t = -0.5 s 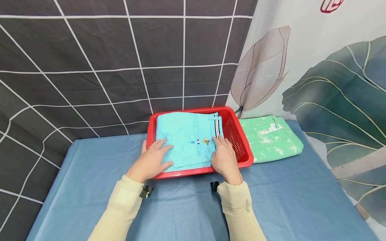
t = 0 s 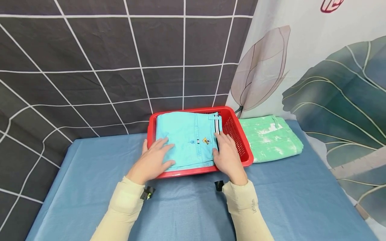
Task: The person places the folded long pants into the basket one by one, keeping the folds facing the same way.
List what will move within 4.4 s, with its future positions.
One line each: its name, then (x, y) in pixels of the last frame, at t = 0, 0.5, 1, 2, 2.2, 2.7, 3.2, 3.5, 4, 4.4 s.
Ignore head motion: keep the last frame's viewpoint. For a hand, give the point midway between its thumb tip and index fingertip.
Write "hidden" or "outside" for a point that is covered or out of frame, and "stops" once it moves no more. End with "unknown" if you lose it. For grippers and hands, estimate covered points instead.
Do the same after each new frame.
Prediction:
left hand: (176, 155) (182, 156) (191, 159) (213, 167) (218, 170) (232, 177) (245, 187) (249, 189) (255, 189) (260, 186)
right hand: (218, 141) (226, 133) (238, 128) (260, 122) (263, 123) (264, 125) (266, 128) stops

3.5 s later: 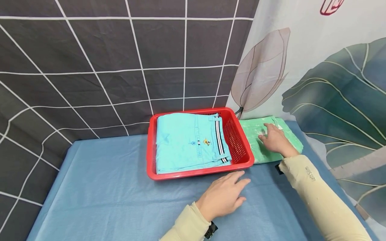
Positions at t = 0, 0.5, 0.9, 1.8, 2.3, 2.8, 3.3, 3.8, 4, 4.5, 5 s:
folded green tie-dye pants: (270, 139) (270, 140) (270, 140) (268, 139) (268, 141) (267, 142) (267, 146) (269, 150) (270, 151) (272, 157) (275, 164)
left hand: (251, 190) (256, 190) (261, 187) (263, 177) (262, 176) (261, 180) (260, 183) (257, 185) (256, 185) (252, 185) (250, 187)
right hand: (265, 129) (268, 127) (266, 128) (266, 132) (266, 133) (266, 134) (268, 139) (270, 143) (271, 145) (275, 152) (278, 158)

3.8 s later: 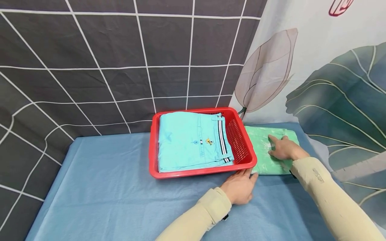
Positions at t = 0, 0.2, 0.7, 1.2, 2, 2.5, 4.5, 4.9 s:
folded green tie-dye pants: (272, 151) (273, 152) (275, 158) (279, 165) (280, 174) (278, 175) (280, 192) (281, 196)
left hand: (259, 186) (258, 185) (254, 186) (252, 188) (250, 188) (262, 200) (257, 201) (253, 200)
right hand: (273, 144) (274, 146) (278, 153) (281, 160) (282, 167) (287, 154) unknown

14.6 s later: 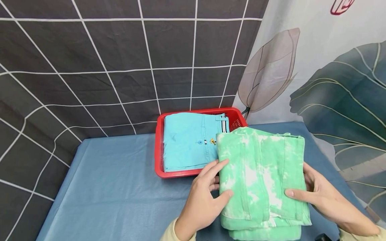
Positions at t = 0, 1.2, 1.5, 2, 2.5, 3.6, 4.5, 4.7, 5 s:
folded green tie-dye pants: (262, 182) (251, 170) (248, 168) (243, 163) (234, 159) (223, 152) (214, 147) (213, 146) (210, 143)
right hand: (289, 175) (278, 161) (275, 159) (269, 154) (259, 150) (250, 142) (239, 136) (238, 136) (236, 136)

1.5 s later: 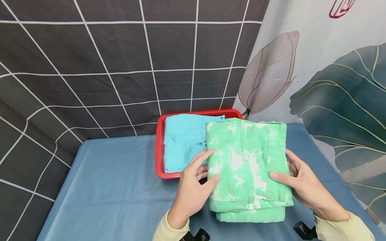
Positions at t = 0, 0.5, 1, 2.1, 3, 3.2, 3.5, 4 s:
folded green tie-dye pants: (248, 169) (243, 164) (234, 160) (223, 153) (215, 148) (213, 147) (210, 144) (206, 141)
left hand: (220, 161) (215, 158) (207, 154) (199, 148) (191, 145) (189, 143) (187, 140) (183, 138)
right hand: (275, 160) (269, 155) (259, 151) (250, 143) (239, 137) (238, 137) (236, 137) (230, 139)

